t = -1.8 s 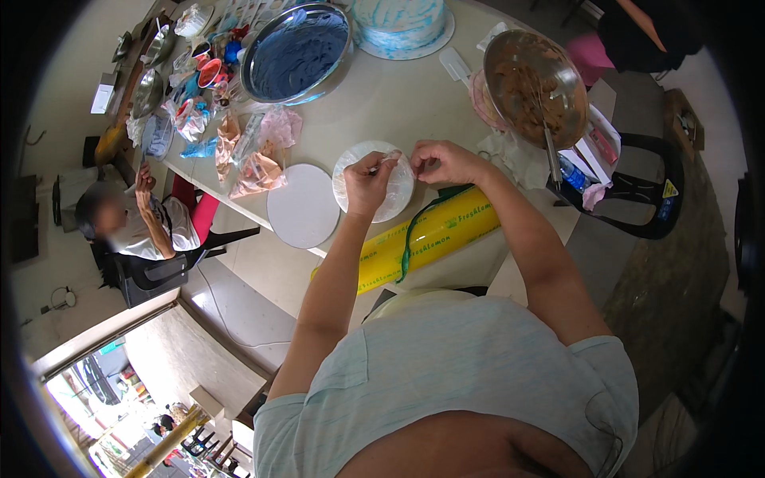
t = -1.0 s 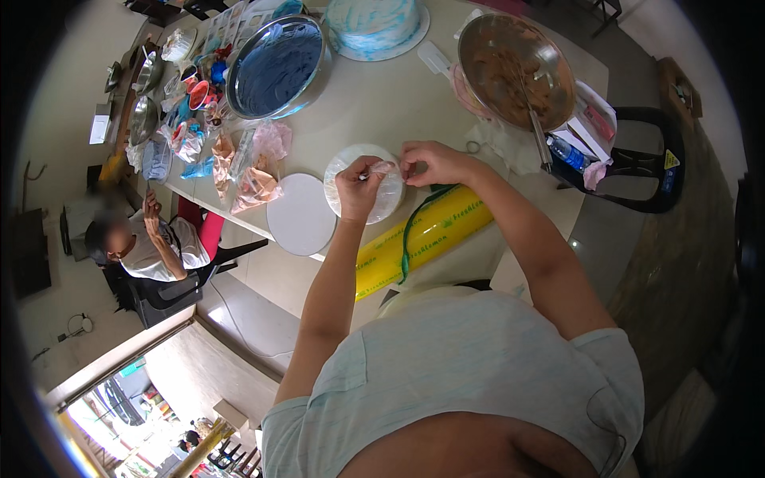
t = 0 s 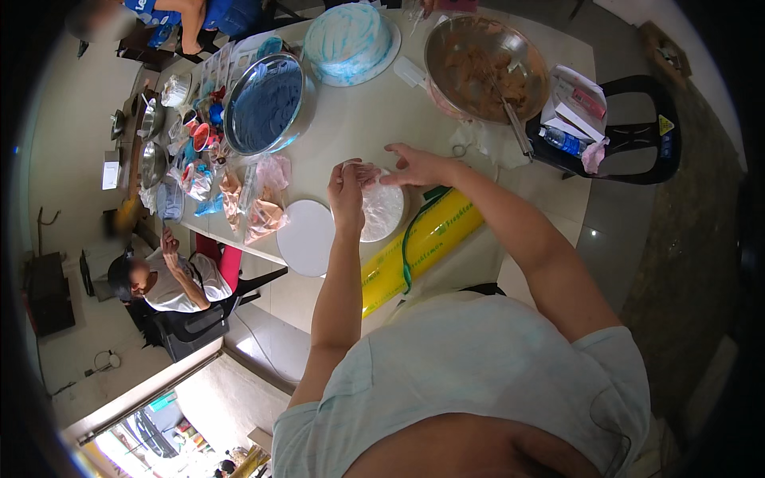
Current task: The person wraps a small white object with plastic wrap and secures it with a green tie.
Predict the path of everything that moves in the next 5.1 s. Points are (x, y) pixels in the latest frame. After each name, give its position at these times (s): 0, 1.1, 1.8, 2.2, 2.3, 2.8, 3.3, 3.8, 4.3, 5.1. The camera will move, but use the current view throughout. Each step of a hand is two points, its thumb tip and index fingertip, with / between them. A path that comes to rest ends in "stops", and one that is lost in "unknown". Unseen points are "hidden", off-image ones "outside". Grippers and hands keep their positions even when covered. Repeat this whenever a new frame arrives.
white foam cake dummy in plastic wrap: (373, 206) (397, 259) (441, 301) (439, 294) (437, 290) (437, 287) (433, 287) (432, 287) (432, 286) (426, 292)
left hand: (348, 163)/(360, 160) (431, 301)/(337, 257) (424, 289)/(408, 261) (435, 256)/(437, 246) (431, 246)/(431, 238) (414, 248)/(420, 237) (410, 242)/(412, 235) (405, 238)/(404, 234) (405, 247)/(400, 236) (401, 263)/(404, 259)
right hand: (388, 183)/(388, 154) (433, 238)/(401, 182) (468, 262)/(448, 252) (484, 255)/(453, 230) (469, 260)/(450, 224) (446, 238)/(440, 230) (452, 230)/(442, 223) (441, 229)/(435, 220) (432, 241)/(434, 231) (439, 245)/(427, 241)

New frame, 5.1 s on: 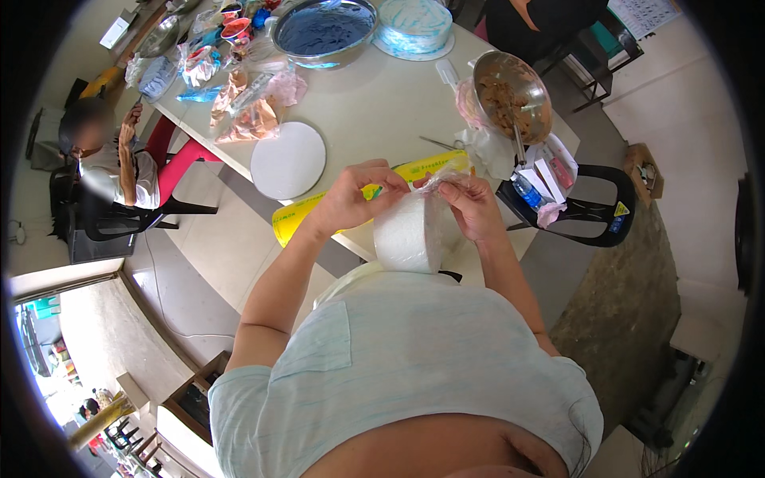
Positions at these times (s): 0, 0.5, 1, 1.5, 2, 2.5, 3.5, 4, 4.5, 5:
left hand: (395, 197)/(401, 193) (409, 173)/(411, 169) (405, 159)/(406, 154) (411, 159)/(408, 153) (418, 169)/(442, 162) (425, 186)/(442, 187) (402, 188)/(407, 178) (399, 183)/(400, 175) (403, 183)/(401, 171) (409, 203)/(408, 173)
right hand: (439, 189)/(432, 182) (433, 177)/(424, 178) (438, 167)/(421, 172) (451, 157)/(431, 163) (452, 156)/(431, 157) (449, 155)/(437, 166) (460, 151)/(443, 150) (441, 173)/(456, 177) (445, 168)/(437, 194) (446, 173)/(435, 169)

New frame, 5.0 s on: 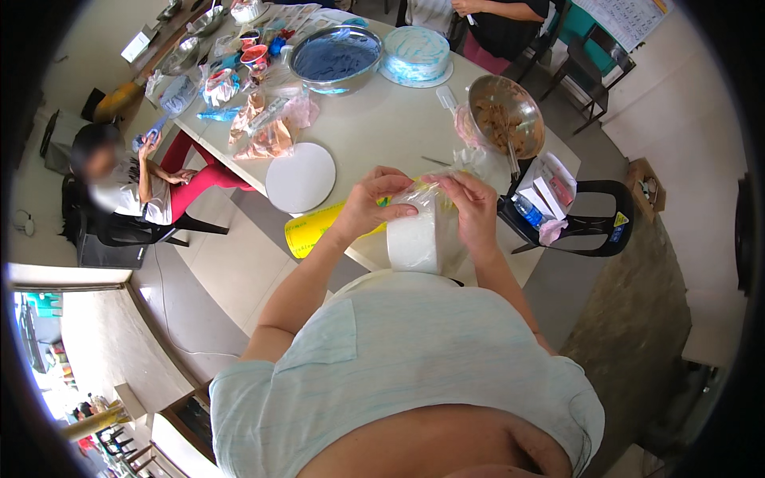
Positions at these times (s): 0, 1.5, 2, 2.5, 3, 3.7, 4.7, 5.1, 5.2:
white foam cake dummy in plastic wrap: (417, 232) (415, 232) (412, 233) (414, 233) (416, 230) (397, 229) (431, 243) stops
yellow plastic wrap roll with green tie: (378, 212) (378, 212) (378, 212) (390, 197) (401, 188) (380, 185) (372, 191) stops
left hand: (413, 210)/(412, 184) (428, 212)/(434, 178) (421, 234)/(417, 176) (418, 235)/(418, 193) (411, 219)/(415, 191) (360, 228)/(364, 187) (402, 244)/(403, 217) stops
right hand: (445, 179)/(436, 176) (424, 205)/(420, 188) (441, 204)/(434, 197) (452, 218)/(444, 216) (453, 245)/(442, 242) (437, 260)/(426, 257) (432, 277)/(418, 272) (449, 228)/(430, 205) (442, 229)/(423, 201)

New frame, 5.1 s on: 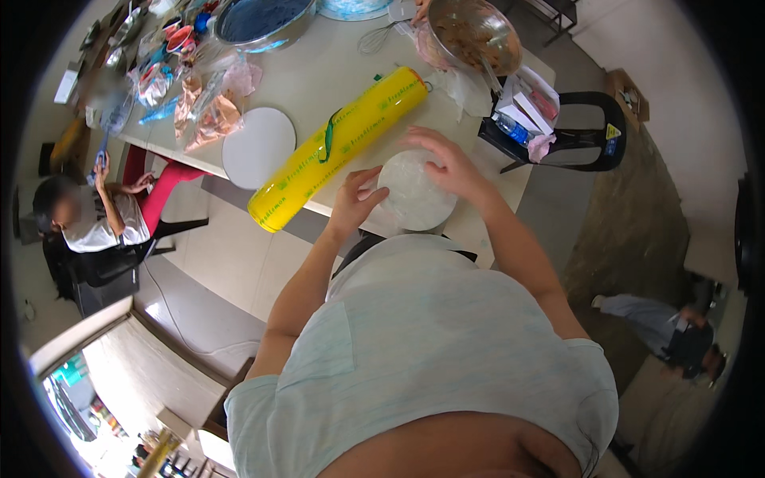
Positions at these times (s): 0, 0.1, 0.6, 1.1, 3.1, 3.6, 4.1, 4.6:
left hand: (386, 193)/(379, 167) (385, 190)/(376, 166) (380, 187)/(372, 173) (404, 188)/(392, 186) (411, 204)/(409, 197) (411, 204)/(411, 198) (415, 199)/(415, 191) (414, 195)/(412, 188)
right hand: (431, 165)/(405, 144) (424, 167)/(395, 141) (402, 174)/(394, 163) (409, 179)/(409, 172) (420, 192)/(414, 182) (426, 199)/(398, 165) (441, 180)/(409, 138) (431, 188)/(430, 181)

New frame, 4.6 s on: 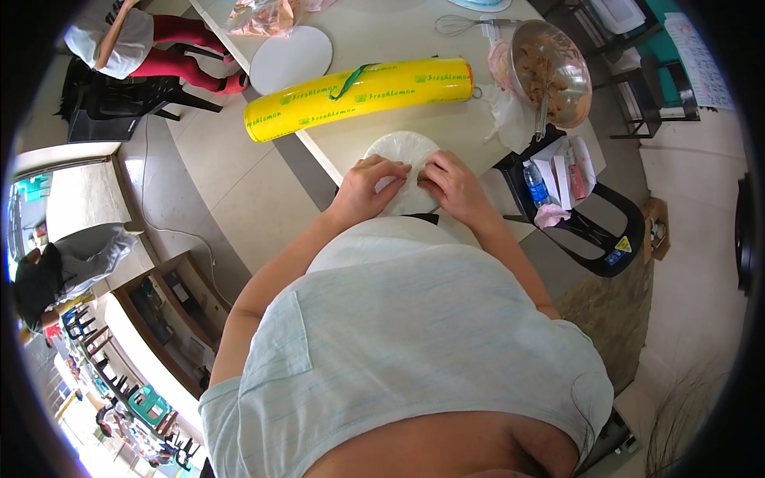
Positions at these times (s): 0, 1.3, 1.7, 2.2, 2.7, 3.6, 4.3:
left hand: (402, 181)/(404, 173) (394, 193)/(400, 167) (392, 199)/(411, 185) (400, 190)/(408, 181) (404, 193)/(410, 186) (401, 160)/(406, 152) (382, 169)/(384, 166)
right hand: (423, 185)/(426, 177) (412, 167)/(411, 146) (417, 166)/(411, 154) (415, 149)/(409, 150) (417, 147)/(412, 151) (409, 180)/(404, 150) (409, 177)/(402, 140)

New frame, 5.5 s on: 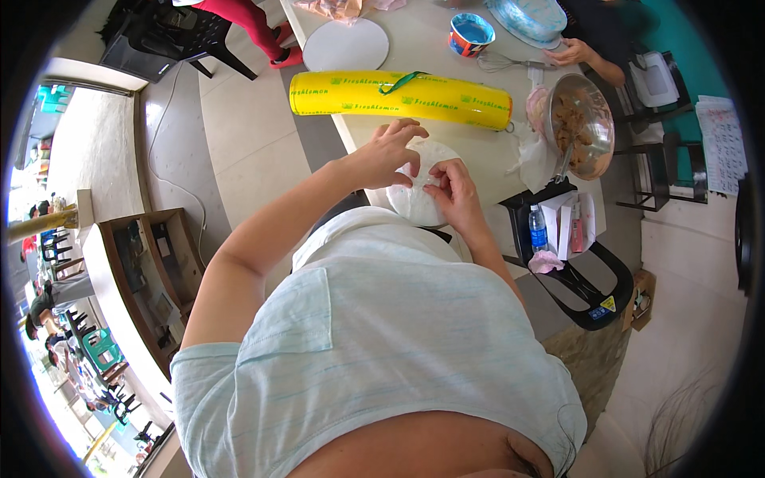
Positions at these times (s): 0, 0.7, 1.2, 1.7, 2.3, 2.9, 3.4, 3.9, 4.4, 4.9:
left hand: (407, 184)/(410, 175) (409, 189)/(414, 179) (413, 189)/(412, 181) (418, 176)/(420, 170) (402, 184)/(381, 177) (399, 184)/(398, 177) (412, 188)/(414, 181) (411, 204)/(424, 190) (414, 207)/(424, 190) (406, 190)/(415, 180)
right hand: (427, 188)/(435, 173) (428, 189)/(434, 172) (428, 192)/(435, 172) (415, 189)/(437, 175) (420, 184)/(438, 175) (417, 184)/(436, 174) (421, 188)/(435, 178) (430, 190)/(436, 171) (433, 185)/(427, 176) (427, 194)/(421, 184)

